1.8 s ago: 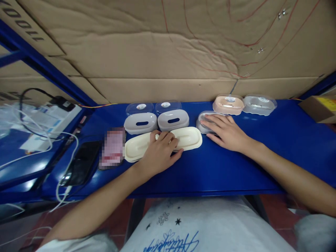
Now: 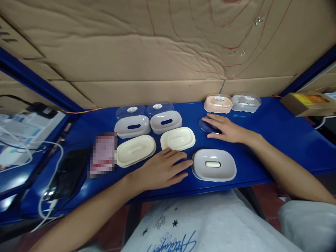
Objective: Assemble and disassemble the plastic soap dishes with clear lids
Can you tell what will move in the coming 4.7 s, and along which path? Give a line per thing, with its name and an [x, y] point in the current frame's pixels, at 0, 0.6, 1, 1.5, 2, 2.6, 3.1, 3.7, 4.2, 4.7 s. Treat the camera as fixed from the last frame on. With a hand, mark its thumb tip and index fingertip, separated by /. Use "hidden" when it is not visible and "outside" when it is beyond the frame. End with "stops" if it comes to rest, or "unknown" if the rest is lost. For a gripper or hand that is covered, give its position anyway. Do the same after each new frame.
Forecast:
gray slotted soap tray: [214, 165] [214, 165] [214, 165] [214, 165] [214, 165] [204, 160] [208, 152] [217, 126] [220, 126] [213, 119]
clear soap dish lid: [212, 125] [201, 121] [197, 117] [193, 112] [189, 107] stops
left hand: [187, 172]/[191, 163] [186, 172]/[188, 166] [186, 172]/[188, 167] [187, 172]/[187, 167] [192, 178]/[197, 162] [199, 179]/[198, 146] [196, 177]/[193, 141] [196, 181]/[198, 153] stops
right hand: [208, 137]/[203, 119] [210, 129]/[200, 124] [203, 134]/[200, 131] [197, 129]/[194, 126] [206, 141]/[196, 135] [205, 177]/[188, 150] [209, 168]/[197, 143] [211, 138]/[207, 122] [228, 137]/[222, 117] [220, 129]/[216, 114]

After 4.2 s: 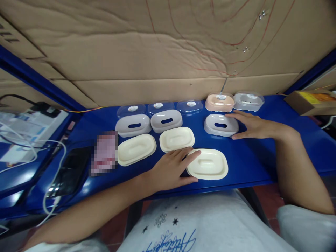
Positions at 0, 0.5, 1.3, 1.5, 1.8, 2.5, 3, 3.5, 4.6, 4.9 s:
cream soap dish base: [207, 164] [208, 164] [208, 164] [208, 164] [208, 164] [208, 164] [207, 163] [213, 154] [212, 139] [212, 139]
gray slotted soap tray: [221, 125] [214, 118] [208, 118] [206, 119] [203, 119] [199, 119] stops
right hand: [230, 137]/[223, 116] [221, 128]/[217, 113] [216, 127]/[213, 115] [215, 128]/[211, 116] [213, 129]/[209, 118] [213, 130]/[205, 118] [217, 177]/[198, 158] [220, 156]/[211, 147] [220, 134]/[218, 121] [221, 132]/[218, 120]

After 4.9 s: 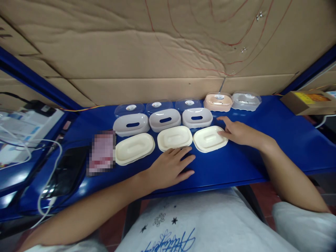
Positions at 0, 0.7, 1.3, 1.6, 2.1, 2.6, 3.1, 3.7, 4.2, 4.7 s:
peach slotted soap tray: [218, 104] [218, 104] [218, 104] [218, 104] [218, 104] [219, 105] [222, 110] [225, 111] [223, 109] [220, 104]
clear soap dish lid: [218, 99] [218, 99] [218, 99] [218, 99] [218, 99] [220, 99] [223, 104] [226, 105] [224, 104] [223, 99]
left hand: [193, 171]/[193, 158] [192, 168]/[191, 162] [162, 154]/[157, 140] [158, 154]/[152, 139] [156, 150]/[151, 137] [185, 161]/[187, 152] [180, 152]/[180, 151] [185, 160]/[185, 158] [187, 165]/[187, 163] [187, 163]/[191, 156]
right hand: [219, 131]/[216, 120] [215, 129]/[214, 119] [214, 132]/[213, 122] [212, 140]/[211, 124] [213, 145]/[211, 120] [219, 112]/[223, 98] [221, 118]/[222, 101] [211, 138]/[208, 112] [220, 118]/[225, 100] [218, 116]/[228, 93]

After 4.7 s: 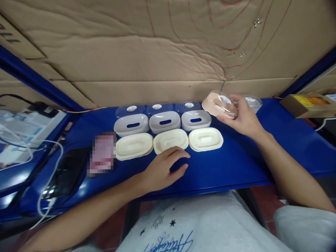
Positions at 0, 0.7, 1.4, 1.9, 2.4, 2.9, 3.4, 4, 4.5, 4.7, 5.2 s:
cream soap dish base: hidden hidden hidden hidden hidden hidden hidden [195, 164] [198, 169] stops
peach slotted soap tray: [219, 107] [198, 162] [201, 172] [202, 173] [202, 176] [196, 167] [197, 164] [207, 141] [227, 126] [225, 130] [227, 128]
clear soap dish lid: [223, 102] [201, 142] [217, 109] [217, 108] [211, 106] stops
left hand: [186, 166]/[190, 158] [195, 189]/[191, 146] [194, 203]/[198, 152] [194, 203]/[198, 153] [193, 209]/[199, 155] [196, 196]/[195, 147] [194, 193]/[192, 143] [193, 188]/[188, 138] [193, 194]/[198, 160] [193, 195]/[198, 161] [193, 196]/[199, 164]
right hand: [218, 119]/[227, 96] [213, 169]/[197, 134] [219, 119]/[221, 106] [222, 115]/[220, 110] [213, 142]/[205, 132] [204, 193]/[185, 154] [205, 186]/[188, 155] [212, 159]/[202, 131] [224, 133]/[219, 119] [223, 137]/[217, 126] unknown

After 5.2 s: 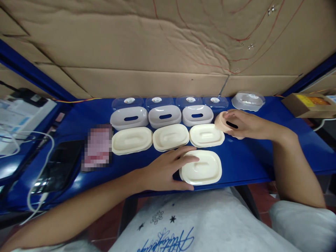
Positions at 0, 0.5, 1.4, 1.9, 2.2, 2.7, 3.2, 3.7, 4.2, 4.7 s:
cream soap dish base: [201, 167] [201, 168] [201, 168] [200, 167] [199, 164] [204, 156] [254, 128] [248, 135] [240, 135] [239, 133]
peach slotted soap tray: [230, 125] [232, 123] [230, 116] stops
left hand: [194, 193]/[200, 161] [193, 193]/[199, 162] [193, 193]/[200, 163] [193, 193]/[199, 160] [194, 192]/[197, 154] [193, 178]/[196, 150] [190, 174]/[198, 164] [191, 173]/[197, 167] [191, 175]/[195, 171] [191, 175]/[193, 173]

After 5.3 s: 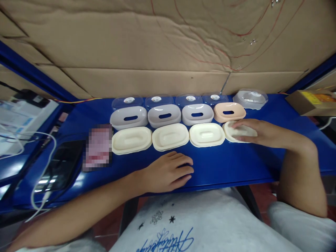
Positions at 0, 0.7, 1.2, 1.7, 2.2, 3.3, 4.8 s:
gray slotted soap tray: [250, 101] [250, 101] [250, 101] [252, 103] [256, 107] [254, 109] [198, 162]
clear soap dish lid: [251, 95] [251, 95] [251, 95] [254, 98] [258, 102] [256, 104] [209, 139]
left hand: [190, 176]/[193, 174] [191, 176]/[192, 174] [190, 177]/[191, 175] [190, 177]/[190, 176] [190, 178]/[189, 176] [191, 179]/[194, 177] [192, 189]/[194, 142]
right hand: [237, 138]/[230, 128] [239, 121]/[236, 109] [245, 108]/[248, 94] [251, 108]/[253, 99] [247, 112]/[258, 99] [245, 115]/[260, 98] [209, 162]/[207, 120]

